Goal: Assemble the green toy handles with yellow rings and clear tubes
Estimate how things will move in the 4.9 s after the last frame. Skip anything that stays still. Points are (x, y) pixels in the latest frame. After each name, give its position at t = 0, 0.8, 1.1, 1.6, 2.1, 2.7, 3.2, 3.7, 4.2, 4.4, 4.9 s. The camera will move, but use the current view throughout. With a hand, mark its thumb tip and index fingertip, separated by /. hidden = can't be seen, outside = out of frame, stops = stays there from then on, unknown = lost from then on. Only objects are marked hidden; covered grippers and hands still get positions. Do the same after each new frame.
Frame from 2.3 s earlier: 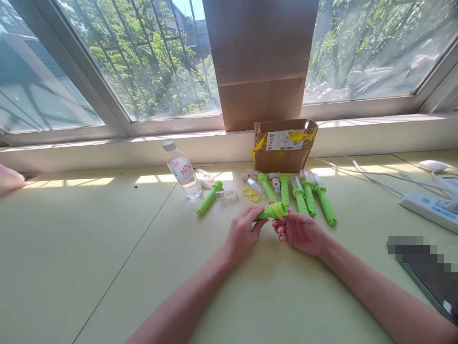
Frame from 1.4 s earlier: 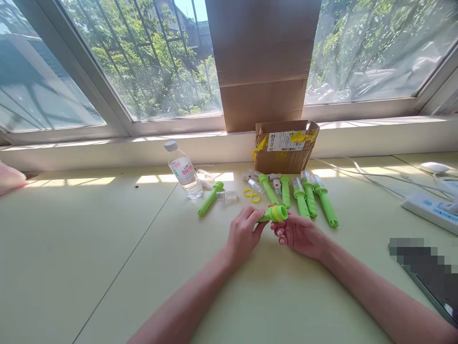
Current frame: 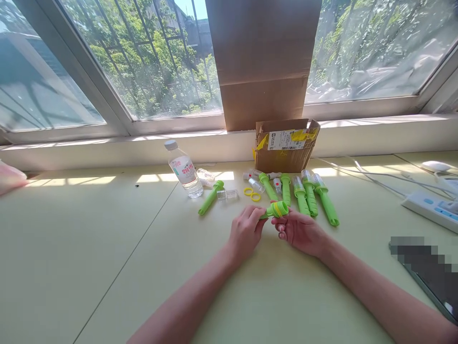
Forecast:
left hand: (265, 219)/(267, 217) (266, 221)/(270, 218) (265, 220)/(268, 218) (267, 220)/(267, 214) (267, 221)/(270, 213) (267, 221)/(267, 217) (265, 219)/(264, 217) (266, 220)/(271, 208) (266, 220)/(270, 213) stops

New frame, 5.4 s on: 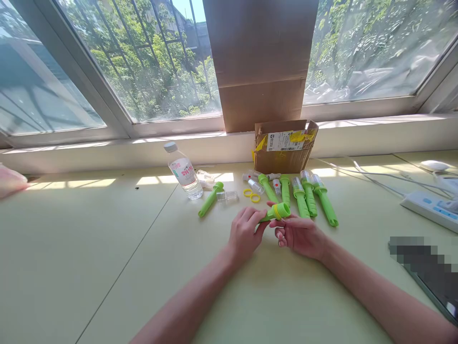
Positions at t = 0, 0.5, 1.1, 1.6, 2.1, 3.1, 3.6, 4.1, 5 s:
green toy handle: (271, 213) (271, 213) (272, 212) (271, 213) (271, 212) (270, 214) (270, 217) (270, 216) (288, 241)
left hand: (265, 220)/(267, 216) (268, 222)/(267, 214) (267, 221)/(270, 214) (267, 221)/(268, 215) (267, 221)/(271, 211) (265, 221)/(268, 216) (264, 221)/(267, 216) (263, 220)/(264, 215) (282, 243)/(278, 237)
right hand: (282, 221)/(269, 204) (282, 221)/(269, 203) (284, 218)/(272, 201) (282, 218)/(270, 203) (282, 219)/(269, 204) (279, 220)/(268, 204) (278, 221)/(267, 206) (279, 218)/(270, 206) (272, 216)/(273, 215)

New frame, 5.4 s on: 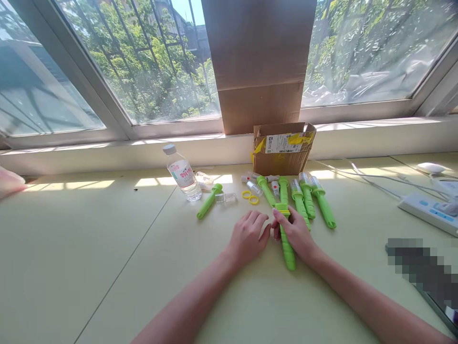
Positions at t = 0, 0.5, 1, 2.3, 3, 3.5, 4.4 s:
green toy handle: (286, 238) (286, 238) (286, 236) (285, 242) stops
yellow ring: (283, 212) (282, 212) (283, 211) (279, 216) (277, 220) stops
small white nozzle insert: (276, 188) (276, 188) (276, 188) (273, 198) (271, 200) stops
left hand: (268, 227)/(270, 225) (267, 199)/(266, 194) (277, 195)/(281, 183) (279, 180)/(273, 206) (275, 178)/(266, 196) (277, 189)/(266, 206) (253, 193)/(258, 187)
right hand: (275, 214)/(278, 219) (273, 213)/(276, 218) (276, 209)/(278, 217) (270, 216)/(274, 223) (269, 223)/(273, 227) (268, 223)/(268, 216) (269, 219)/(272, 206)

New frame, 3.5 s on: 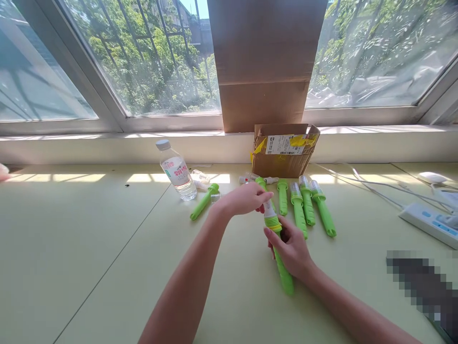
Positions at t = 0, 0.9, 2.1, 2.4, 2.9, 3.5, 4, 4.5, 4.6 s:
clear plastic tube cap: hidden (253, 191) (258, 198) (262, 202) (266, 211) stops
left hand: (277, 194)/(264, 211) (250, 195)/(256, 189) (254, 205)/(261, 184) (254, 213)/(268, 188) (258, 224)/(273, 208) (265, 199)/(254, 203) (266, 198)/(252, 204) (263, 202)/(260, 203) (265, 202)/(262, 201)
right hand: (266, 230)/(265, 221) (267, 225)/(270, 210) (264, 226)/(265, 210) (264, 227)/(265, 212) stops

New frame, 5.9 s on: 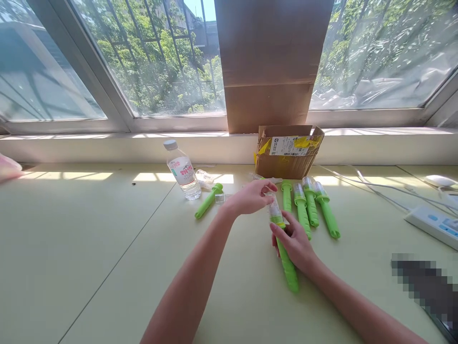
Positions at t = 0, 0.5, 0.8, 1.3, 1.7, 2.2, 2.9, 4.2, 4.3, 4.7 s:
green toy handle: (286, 255) (286, 255) (287, 255) (285, 254) (286, 254) (271, 216) (275, 214) (287, 219) stops
yellow ring: (279, 225) (278, 224) (278, 224) (277, 223) (277, 223) (264, 202) (267, 200) (282, 206) stops
small white nozzle insert: (275, 208) (273, 209) (273, 208) (271, 208) (272, 209) (257, 189) (260, 189) (276, 186) stops
clear plastic tube cap: (275, 208) (273, 209) (273, 208) (271, 208) (272, 209) (256, 188) (259, 187) (275, 185) stops
left hand: (279, 197)/(278, 194) (278, 199)/(274, 192) (278, 195)/(268, 200) (276, 198)/(272, 195) (280, 201)/(268, 203) (262, 179)/(256, 178) (269, 177)/(262, 180) (294, 188)/(275, 196) (291, 188)/(275, 196) (290, 189)/(276, 194)
right hand: (272, 224)/(271, 215) (271, 224)/(270, 216) (270, 224)/(270, 217) (269, 227)/(268, 218) (270, 225)/(267, 216) (268, 226)/(270, 214) (276, 223)/(274, 219) (274, 222)/(288, 234) stops

